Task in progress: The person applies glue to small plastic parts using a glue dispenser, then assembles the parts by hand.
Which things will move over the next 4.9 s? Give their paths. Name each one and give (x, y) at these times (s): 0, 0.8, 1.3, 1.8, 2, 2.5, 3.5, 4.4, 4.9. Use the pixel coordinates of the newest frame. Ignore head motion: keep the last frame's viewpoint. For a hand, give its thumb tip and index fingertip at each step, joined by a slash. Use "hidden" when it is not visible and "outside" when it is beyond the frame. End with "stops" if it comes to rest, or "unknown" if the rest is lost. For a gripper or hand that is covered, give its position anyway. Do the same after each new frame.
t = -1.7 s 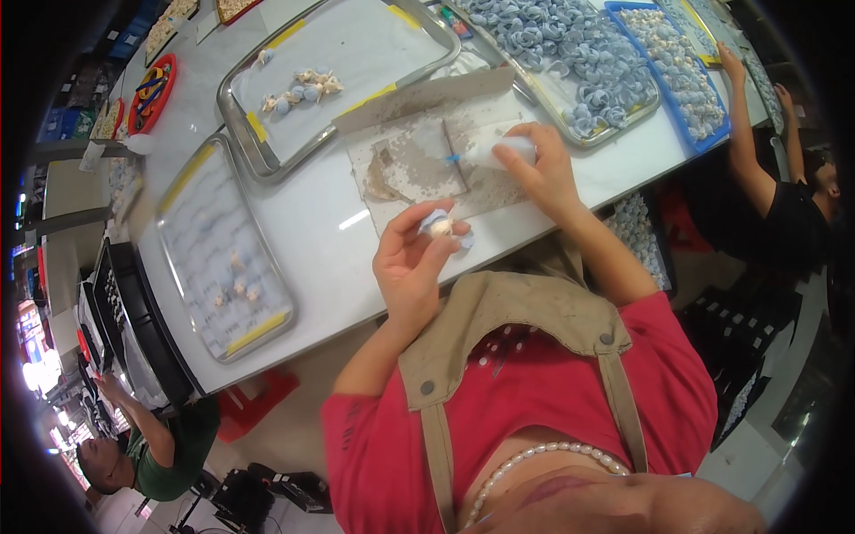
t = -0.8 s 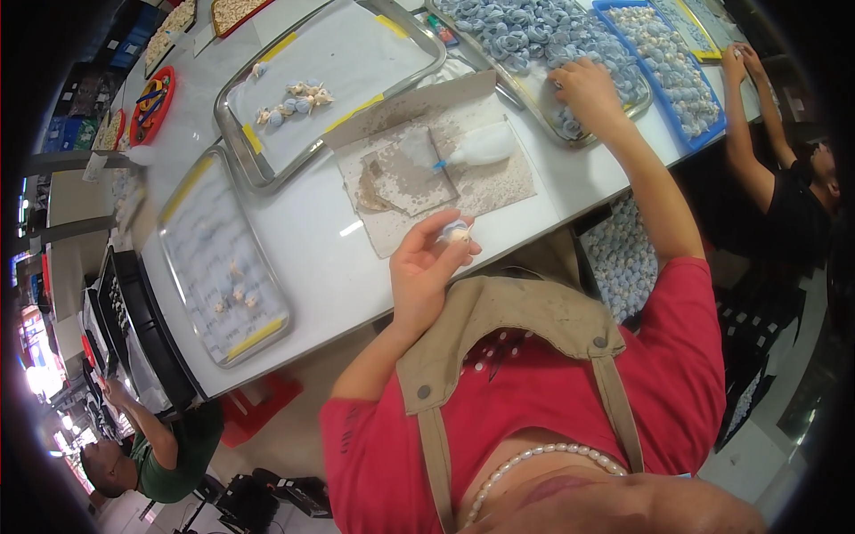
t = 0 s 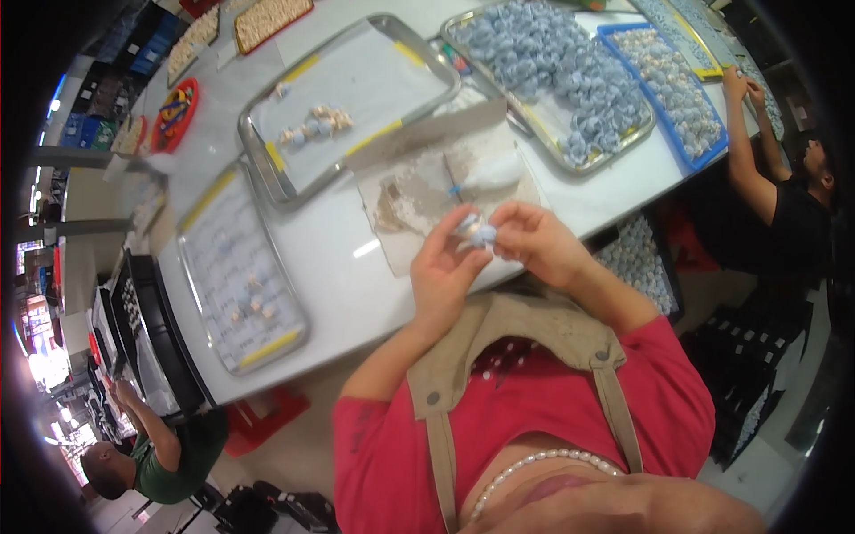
small cream and blue figurine head: (470, 228) (464, 233) (465, 235) (472, 251) (475, 246) (455, 246) (237, 277) hidden hidden
small light blue plastic cap: (486, 235) (467, 231) (467, 233) (473, 251) (475, 248) (455, 246) (236, 276) hidden hidden
small cream and blue figurine head: (281, 91) (281, 91) (281, 91) (281, 91) (281, 91) (281, 91) (281, 91) (345, 158) (405, 223)
left hand: (485, 249)/(466, 206) (474, 243)/(466, 212) (471, 252)/(464, 211) (473, 262)/(475, 234) (471, 260)/(478, 231) (458, 264)/(458, 229) (239, 281)/(228, 273) (285, 92)/(280, 85) (419, 232)/(407, 209)
right hand: (501, 235)/(489, 221) (491, 241)/(484, 230) (478, 236)/(450, 195) (481, 263)/(456, 226) (481, 263)/(456, 225) (463, 261)/(438, 227) unknown

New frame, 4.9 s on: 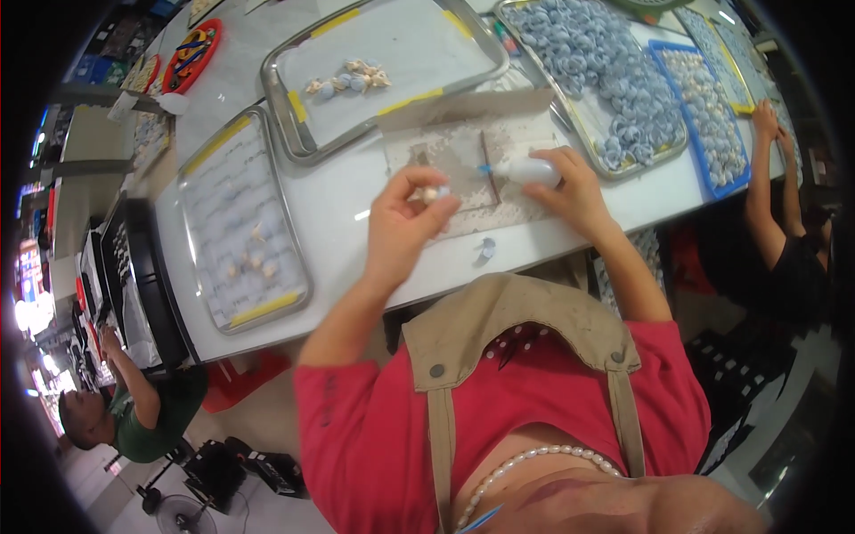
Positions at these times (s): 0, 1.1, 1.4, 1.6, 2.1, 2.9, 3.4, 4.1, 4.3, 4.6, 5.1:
white glue bottle with blue nozzle: (528, 171) (572, 241) (565, 245) (562, 240) (570, 238) (539, 157) stops
small cream and blue figurine head: (436, 195) (490, 236) (490, 240) (488, 237) (490, 235) (472, 230) (475, 226) (469, 203) stops
small light blue plastic cap: hidden hidden hidden hidden hidden hidden (595, 104) (579, 187) stops
left hand: (449, 207)/(438, 181) (500, 251)/(492, 220) (500, 253)/(492, 223) (499, 252)/(492, 222) (498, 243)/(490, 219) (481, 243)/(471, 213) (482, 234)/(476, 210) (474, 214)/(467, 190) stops
right hand: (534, 182)/(538, 153) (556, 246)/(581, 225) (548, 249)/(574, 229) (550, 245)/(576, 226) (555, 240)/(581, 225) (580, 115)/(590, 106) (599, 113)/(595, 91) (580, 198)/(583, 180) (578, 201)/(582, 184) (575, 200)/(586, 182) (571, 196)/(581, 179)

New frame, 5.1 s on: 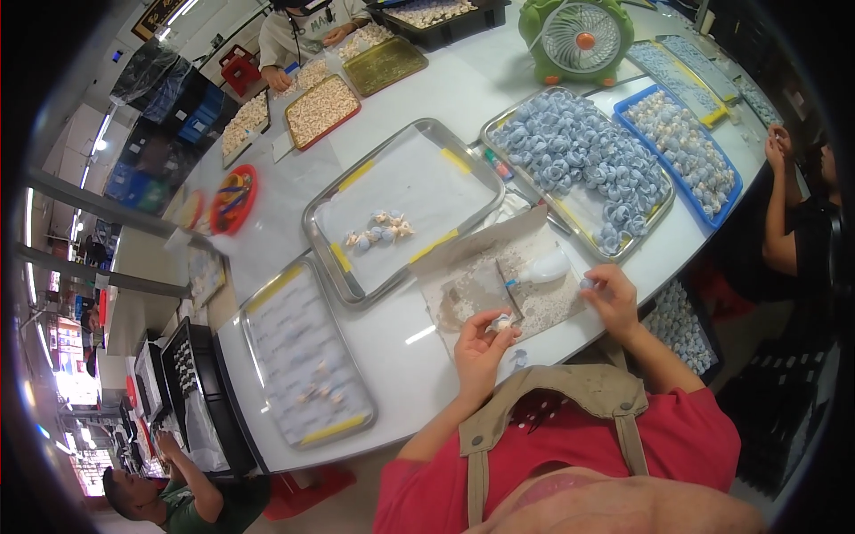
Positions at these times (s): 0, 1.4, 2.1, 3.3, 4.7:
small cream and blue figurine head: (502, 322) (526, 350) (531, 357) (527, 356) (490, 333)
small light blue plastic cap: (586, 283) (529, 349) (532, 356) (527, 355) (490, 330)
left hand: (508, 333)/(499, 312) (534, 359)/(526, 332) (534, 361)/(531, 340) (527, 362)/(527, 339) (490, 340)/(480, 310)
right hand: (585, 291)/(590, 273) (549, 355)/(543, 343) (549, 359)/(546, 351) (545, 355)/(547, 347) (508, 302)/(490, 281)

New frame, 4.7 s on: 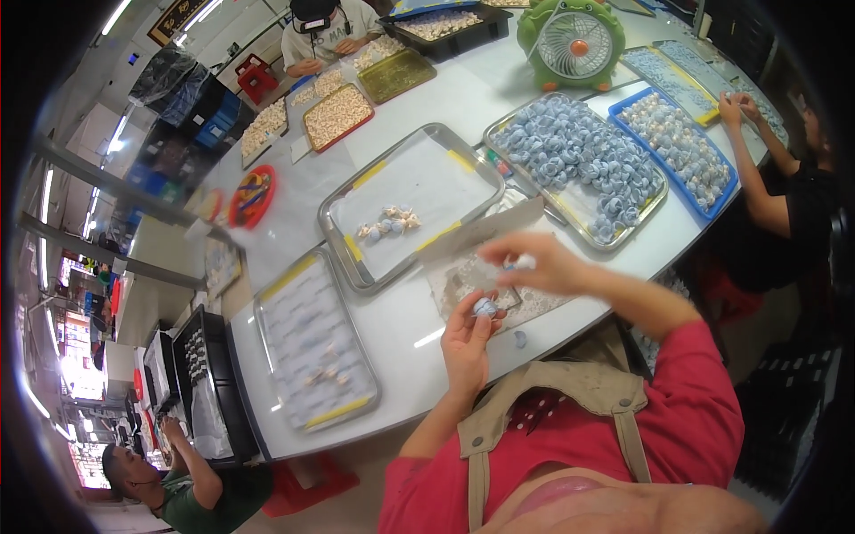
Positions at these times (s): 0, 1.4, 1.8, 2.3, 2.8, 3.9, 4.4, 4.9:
small cream and blue figurine head: (485, 310) (500, 310) (493, 309) (496, 309) (495, 306) (500, 316) stops
small light blue plastic cap: (485, 307) (501, 307) (494, 308) (498, 308) (495, 305) (500, 315) stops
left hand: (485, 316)/(476, 289) (514, 318)/(497, 287) (504, 317)/(490, 289) (504, 322)/(493, 291) (503, 318)/(490, 287) (509, 328)/(497, 295) stops
right hand: (500, 277)/(483, 258) (517, 309)/(509, 294) (512, 310)/(503, 295) (514, 310)/(507, 296) (514, 315)/(511, 304) (514, 324)/(499, 287) (511, 320)/(493, 301) (508, 317)/(494, 299)

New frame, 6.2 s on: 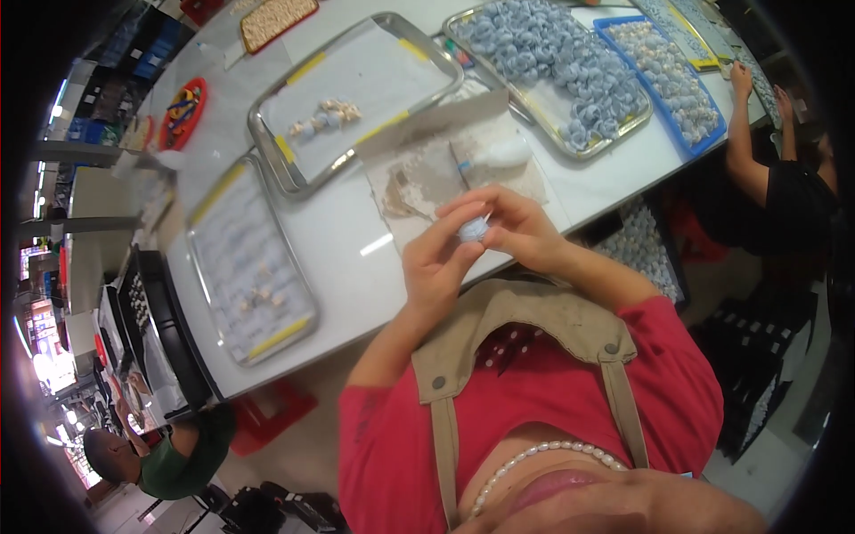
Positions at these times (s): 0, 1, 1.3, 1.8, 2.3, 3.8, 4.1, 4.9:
white glue bottle with blue nozzle: (504, 154) (504, 154) (504, 154) (504, 154) (505, 160) (544, 226) (541, 226) (542, 217)
small cream and blue figurine head: (473, 230) (444, 267) (247, 257) hidden hidden hidden hidden hidden
small light blue plastic cap: (473, 230) (444, 267) (247, 255) hidden hidden hidden hidden hidden
small cream and blue figurine head: (298, 129) (298, 129) (298, 129) (297, 135) (297, 141) (471, 238) stops
left hand: (476, 239)/(472, 201) (448, 282)/(442, 250) (257, 257)/(243, 248) (301, 124)/(297, 114) (304, 138)/(294, 125) (480, 251)/(464, 223) stops
right hand: (480, 231)/(458, 200) (455, 266)/(434, 249) (516, 165)/(511, 153) (515, 141)/(513, 122) (508, 169)/(511, 139) (530, 236)/(552, 206) (527, 234)/(547, 207) (529, 226)/(550, 203)

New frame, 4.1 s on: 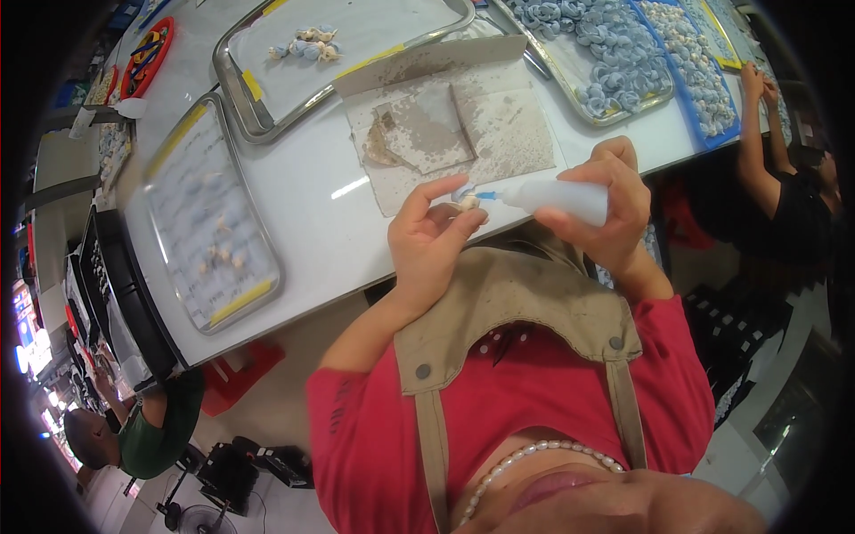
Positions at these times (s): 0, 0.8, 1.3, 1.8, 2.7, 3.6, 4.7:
white glue bottle with blue nozzle: (561, 200) (564, 190) (550, 141) (504, 108) stops
small cream and blue figurine head: (466, 200) (465, 197) (450, 189) (431, 182) (461, 192) (472, 195) (488, 204)
small light blue plastic cap: hidden hidden hidden hidden (606, 71) (474, 192) (484, 204)
left hand: (479, 215)/(461, 179) (473, 209)/(459, 179) (451, 198)/(446, 175) (427, 194)/(415, 165) (462, 205)/(449, 173) (479, 209)/(475, 172) (492, 226)/(485, 183)
right hand: (539, 205)/(568, 178) (542, 195)/(570, 173) (552, 138)/(558, 128) (606, 92)/(606, 84) (599, 81)/(606, 67) (499, 207)/(500, 191) (503, 204)/(507, 164)

